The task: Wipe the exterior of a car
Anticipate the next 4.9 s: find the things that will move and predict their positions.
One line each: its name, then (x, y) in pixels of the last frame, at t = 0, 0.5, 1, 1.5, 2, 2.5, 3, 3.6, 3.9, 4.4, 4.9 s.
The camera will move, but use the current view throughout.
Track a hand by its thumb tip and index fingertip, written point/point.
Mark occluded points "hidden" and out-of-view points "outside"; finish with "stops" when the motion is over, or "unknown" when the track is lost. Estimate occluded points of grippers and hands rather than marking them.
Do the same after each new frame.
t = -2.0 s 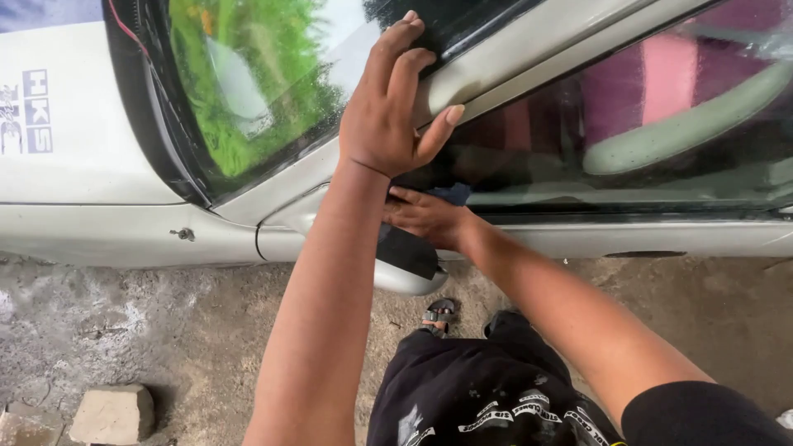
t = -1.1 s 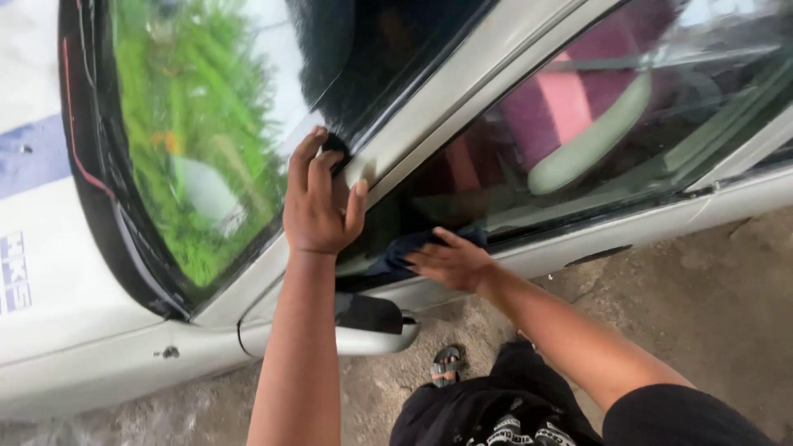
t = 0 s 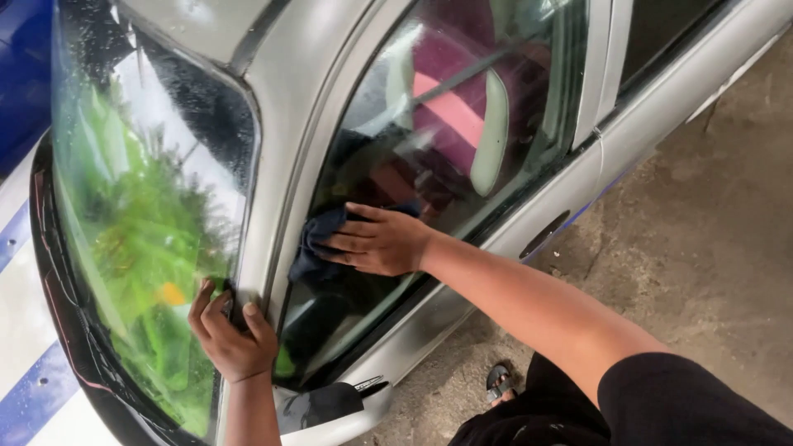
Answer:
dark navy cloth: (330, 238) (383, 195) (461, 162) (418, 15) outside (543, 176) (433, 293) (537, 205) (440, 281) (421, 324) (437, 273)
left hand: (250, 306)/(225, 291) (238, 298)/(216, 294) (378, 30)/(371, 35) (321, 12)/(320, 43) outside/(321, 29) outside/(335, 13) outside/(341, 10) (358, 4)/outside (395, 64)/(380, 68) (414, 322)/(399, 303) (442, 348)/(427, 335)
right hand: (343, 267)/(316, 254) (388, 229)/(364, 207) (459, 192)/(446, 167) (410, 65)/(399, 21) (530, 18)/outside (532, 193)/(542, 181) (429, 313)/(414, 309) (518, 219)/(521, 205) (443, 309)/(431, 285) (397, 366)/(379, 354) (449, 288)/(430, 277)

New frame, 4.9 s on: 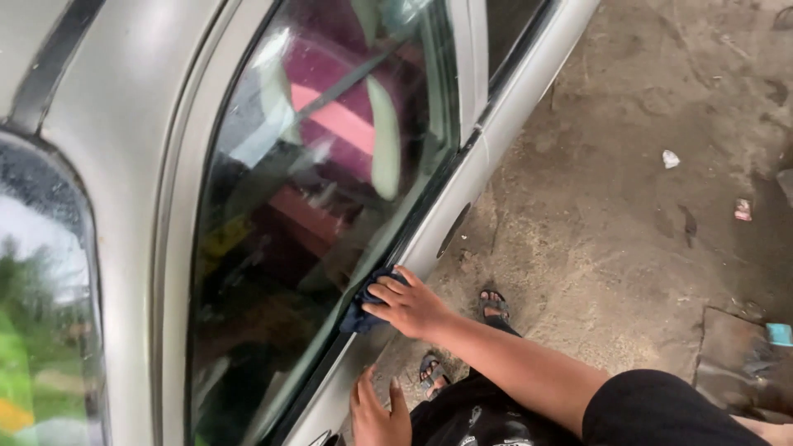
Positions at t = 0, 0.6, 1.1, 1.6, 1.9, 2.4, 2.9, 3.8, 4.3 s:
dark navy cloth: (370, 301) (418, 241) (458, 192) (450, 177) (456, 181) (471, 160) (513, 87) (541, 38) outside
left hand: (394, 378)/(375, 368) (433, 244)/(438, 204) (443, 213)/(438, 204) (450, 193)/(447, 196) (454, 201)/(449, 195) (466, 182)/(453, 179) (520, 87)/(518, 94) (535, 58)/(527, 53) outside
right hand: (386, 313)/(364, 307) (437, 244)/(421, 221) (490, 184)/(474, 159) (472, 163)/(457, 161) (484, 165)/(474, 167) (492, 139)/(496, 137) (529, 78)/(527, 75) (561, 30)/(549, 22) outside

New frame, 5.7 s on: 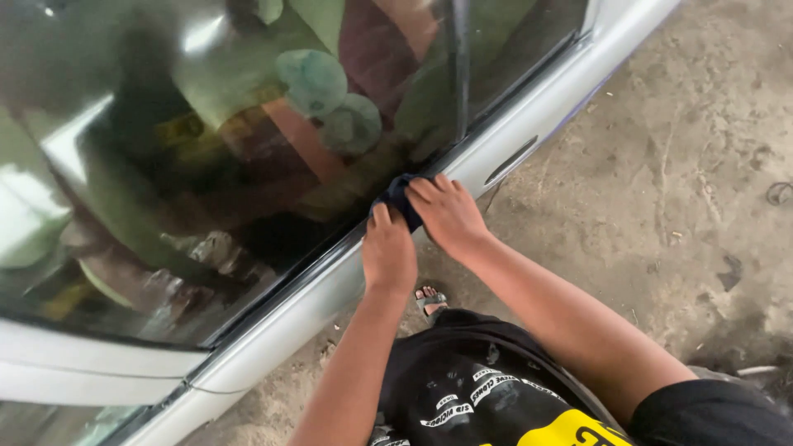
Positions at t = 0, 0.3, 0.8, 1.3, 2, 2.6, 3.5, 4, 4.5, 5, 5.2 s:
dark navy cloth: (400, 198) (446, 159) outside (91, 235) outside outside outside outside outside outside outside
left hand: (394, 228)/(390, 212) (415, 195)/(410, 154) outside outside outside outside unknown
right hand: (419, 203)/(408, 194) (466, 177)/(464, 137) outside (146, 285)/(58, 186) outside outside outside outside outside outside outside

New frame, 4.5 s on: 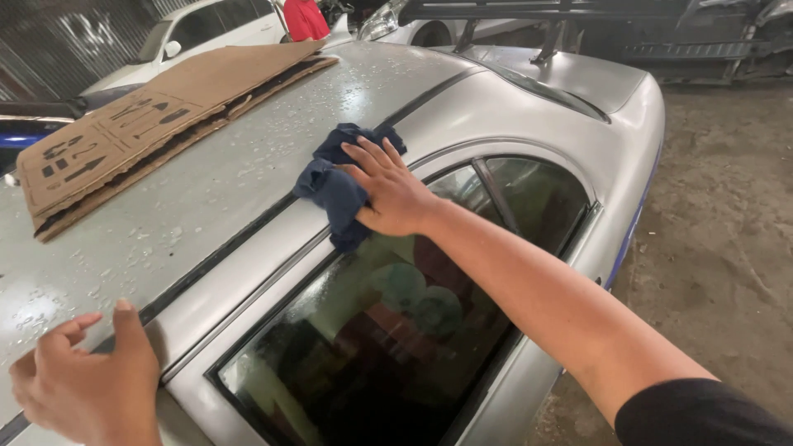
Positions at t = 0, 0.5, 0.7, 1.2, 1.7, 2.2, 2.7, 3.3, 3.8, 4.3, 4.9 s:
dark navy cloth: (347, 180) (417, 123) (437, 115) (448, 96) (456, 97) (505, 88) (482, 103) (473, 101) (472, 107) (468, 106) (465, 111)
left hand: (122, 309)/(96, 325) (348, 169)/(332, 174) (352, 161)/(339, 173) (380, 147)/(358, 146) (436, 84)/(419, 90) (459, 103)/(445, 104) (435, 115)/(428, 127) (428, 114)/(420, 111) (438, 105)/(430, 99) (443, 95)/(431, 100) (449, 86)/(438, 97)
right hand: (356, 208)/(331, 167) (420, 140)/(410, 105) (440, 143)/(433, 129) (447, 117)/(439, 85) (456, 112)/(469, 95) (536, 7)/(522, 39) (533, 45)/outside (463, 77)/(448, 73) (464, 83)/(470, 69) (454, 115)/(470, 77) (458, 107)/(473, 71)

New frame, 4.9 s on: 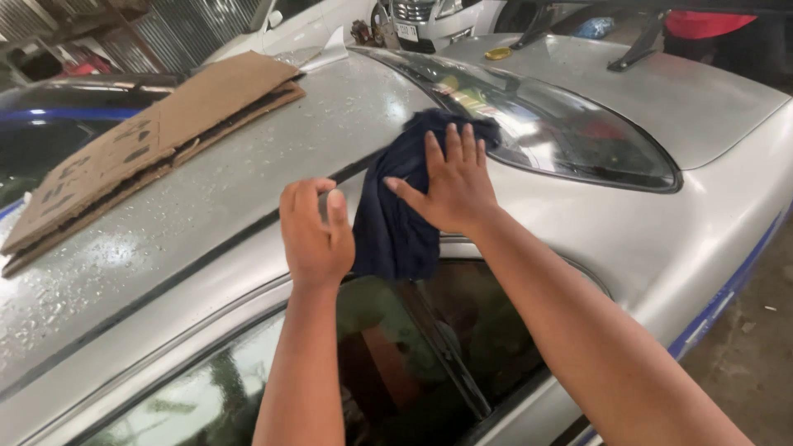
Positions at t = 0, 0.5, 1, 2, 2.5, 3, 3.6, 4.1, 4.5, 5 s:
dark navy cloth: (406, 192) (350, 228) (316, 221) (331, 234) (326, 234) (336, 219) (282, 236) (280, 225) (272, 245) (186, 300)
left hand: (330, 193)/(338, 193) (285, 230)/(261, 244) (284, 231)/(260, 251) (284, 237)/(261, 252) (281, 245)/(254, 250) (323, 238)/(307, 220) (257, 231)/(255, 226) (252, 228)/(253, 218) (241, 251)/(246, 232) (149, 332)/(151, 298)
right hand: (390, 192)/(431, 138) (328, 253)/(330, 186) (301, 235)/(289, 196) (297, 257)/(336, 213) (275, 244)/(317, 182) (325, 240)/(326, 186) (272, 249)/(273, 209) (264, 238)/(274, 207) (264, 258)/(262, 216) (167, 338)/(177, 281)

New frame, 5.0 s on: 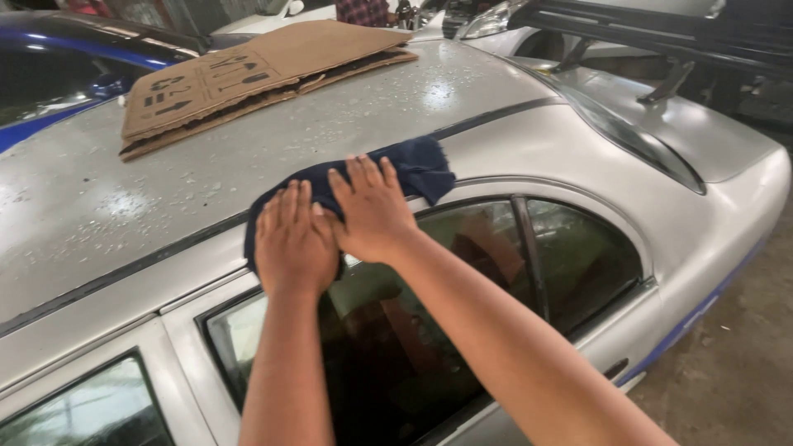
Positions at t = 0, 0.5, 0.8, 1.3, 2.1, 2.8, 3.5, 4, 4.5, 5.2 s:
dark navy cloth: (341, 192) (293, 216) (287, 216) (299, 196) (316, 204) (213, 241) (286, 223) (229, 249) (247, 241) (254, 229)
left hand: (316, 209)/(302, 188) (281, 235)/(267, 216) (292, 232)/(268, 209) (283, 200)/(261, 187) (318, 233)/(312, 196) (194, 253)/(164, 239) (293, 242)/(264, 214) (224, 240)/(183, 242) (258, 238)/(245, 216) (271, 225)/(256, 202)
right hand: (323, 220)/(331, 176) (288, 241)/(290, 203) (313, 235)/(301, 202) (340, 219)/(344, 175) (346, 226)/(358, 178) (347, 227)/(358, 167) (356, 222)/(369, 157) (353, 223)/(372, 161) (349, 222)/(370, 167) (352, 219)/(369, 170)

